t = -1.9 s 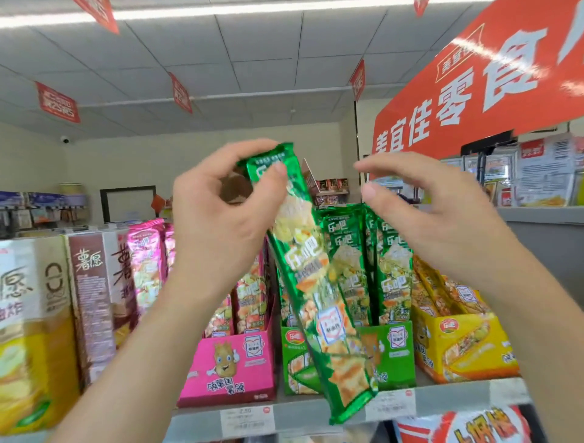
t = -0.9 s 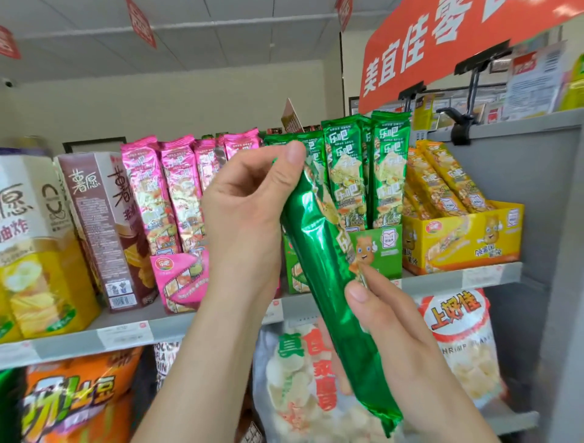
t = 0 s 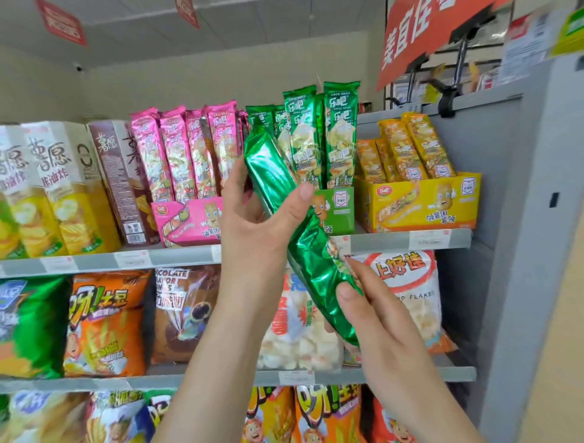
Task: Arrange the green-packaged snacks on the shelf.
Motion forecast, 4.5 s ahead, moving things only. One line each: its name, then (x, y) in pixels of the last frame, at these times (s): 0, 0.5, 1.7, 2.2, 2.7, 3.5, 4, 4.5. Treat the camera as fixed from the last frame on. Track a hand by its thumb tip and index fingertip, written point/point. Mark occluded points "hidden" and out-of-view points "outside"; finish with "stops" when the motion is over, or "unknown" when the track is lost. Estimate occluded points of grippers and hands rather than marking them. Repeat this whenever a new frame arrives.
green snack packet: (303, 239) (314, 227) (345, 226) (314, 227) (322, 233) (237, 152) (217, 66) (282, 146)
left hand: (311, 185)/(272, 153) (359, 260)/(348, 243) (358, 276)/(338, 257) (335, 275)/(341, 277) (323, 295)/(311, 278) (245, 111)/(218, 83) (236, 21)/outside (306, 126)/(295, 104)
right hand: (345, 290)/(324, 259) (363, 289)/(352, 258) (335, 340)/(363, 308) (359, 322)/(353, 300) (314, 273)/(326, 226) (301, 134)/(303, 140) (298, 117)/(294, 89) (293, 103)/(282, 91)

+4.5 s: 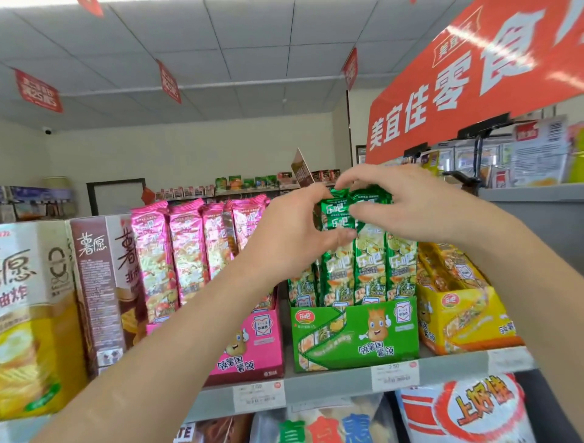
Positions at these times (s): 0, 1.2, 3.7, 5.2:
green snack packet: hidden hidden outside (480, 422)
left hand: (357, 228)/(339, 201) (322, 215)/(310, 207) (450, 341)/(379, 291) (514, 440)/(471, 409)
right hand: (347, 205)/(328, 189) (343, 211)/(325, 195) outside outside

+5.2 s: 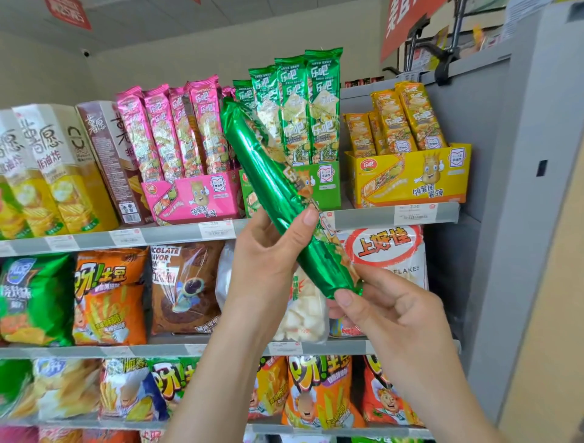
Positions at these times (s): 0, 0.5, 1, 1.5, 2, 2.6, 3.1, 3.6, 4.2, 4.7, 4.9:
green snack packet: (290, 201) (321, 198) (281, 204) (269, 210) (237, 195) (215, 112) outside outside (249, 102) hidden hidden
left hand: (316, 215)/(310, 209) (337, 242)/(340, 229) (316, 252)/(319, 241) (275, 196)/(270, 185) (237, 166)/(240, 147) (202, 52)/(193, 11) (219, 15)/(241, 3) (246, 93)/(259, 91) (255, 90)/(258, 98) (262, 90)/(268, 90) (263, 71)/(279, 76)
right hand: (335, 296)/(334, 262) (309, 303)/(337, 283) (325, 291)/(329, 279) (303, 299)/(308, 256) (252, 236)/(242, 222) (206, 117)/(223, 65) outside outside (209, 45)/(271, 79) (245, 102)/(263, 85) (245, 104)/(263, 82)

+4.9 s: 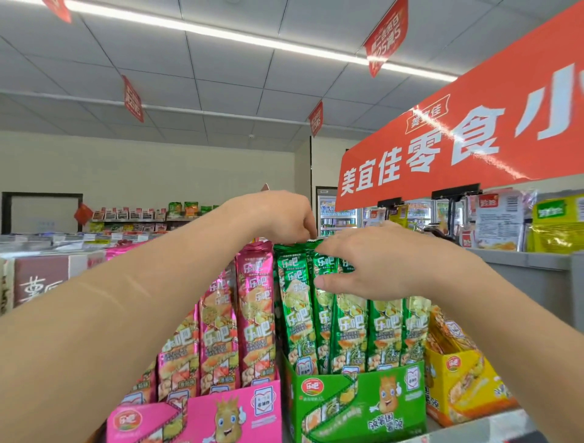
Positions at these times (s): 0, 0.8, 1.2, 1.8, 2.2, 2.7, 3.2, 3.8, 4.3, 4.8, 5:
green snack packet: hidden (313, 227) (302, 137) (382, 208) (477, 339) outside (578, 442) outside outside (570, 432) outside
left hand: (309, 234)/(319, 239) (320, 216)/(310, 215) (281, 106)/(261, 88) (308, 126)/(327, 142) (404, 197)/(388, 182) outside/(552, 354) (558, 365)/(544, 382) outside outside/(533, 419) outside outside
right hand: (310, 279)/(311, 247) (327, 273)/(322, 239) (321, 219)/(319, 228) (436, 279)/(422, 235) outside/(521, 380) outside outside outside outside outside outside

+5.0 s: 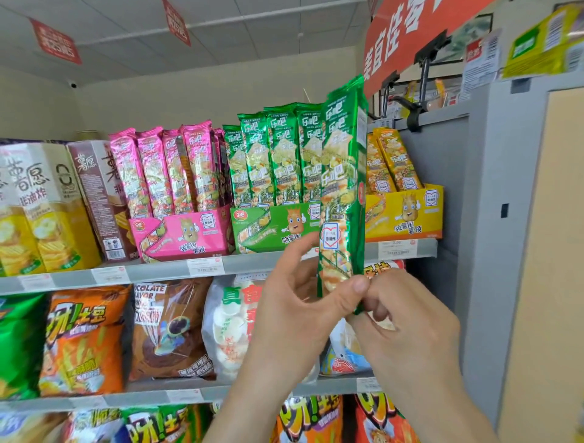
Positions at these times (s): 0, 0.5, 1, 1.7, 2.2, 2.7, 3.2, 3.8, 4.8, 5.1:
green snack packet: (343, 194) (333, 211) (343, 218) (294, 207) (251, 52) (251, 25) (261, 111) hidden hidden hidden
left hand: (368, 284)/(331, 231) (329, 294)/(319, 254) (329, 281)/(319, 269) (297, 226)/(285, 191) (207, 100)/(231, 90) (245, 134)/(248, 135) (242, 131)/(255, 136) (252, 138)/(254, 140) (257, 133)/(266, 134) (265, 109)/(260, 116)
right hand: (349, 300)/(363, 306) (333, 243)/(337, 212) (334, 220)/(329, 210) (300, 104)/(291, 120) outside outside (236, 94)/(248, 75) (235, 134)/(266, 133) (213, 115)/(247, 128) (218, 124)/(245, 116)

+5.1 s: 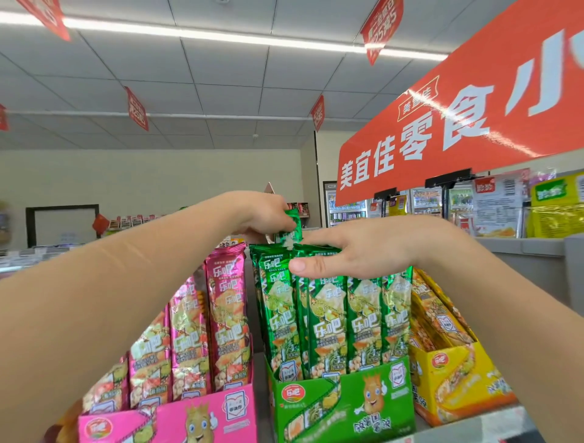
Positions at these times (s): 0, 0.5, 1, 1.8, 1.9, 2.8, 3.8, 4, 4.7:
green snack packet: (291, 230) (268, 156) (308, 204) outside outside outside outside outside outside
left hand: (294, 223)/(283, 227) (234, 109)/(236, 76) (171, 135)/(217, 118) (458, 322)/(450, 328) (496, 344)/(452, 316) (458, 374)/(368, 335) outside outside/(417, 420) outside
right hand: (292, 265)/(285, 236) (313, 201)/(316, 199) (368, 243)/(349, 216) outside outside outside outside outside outside

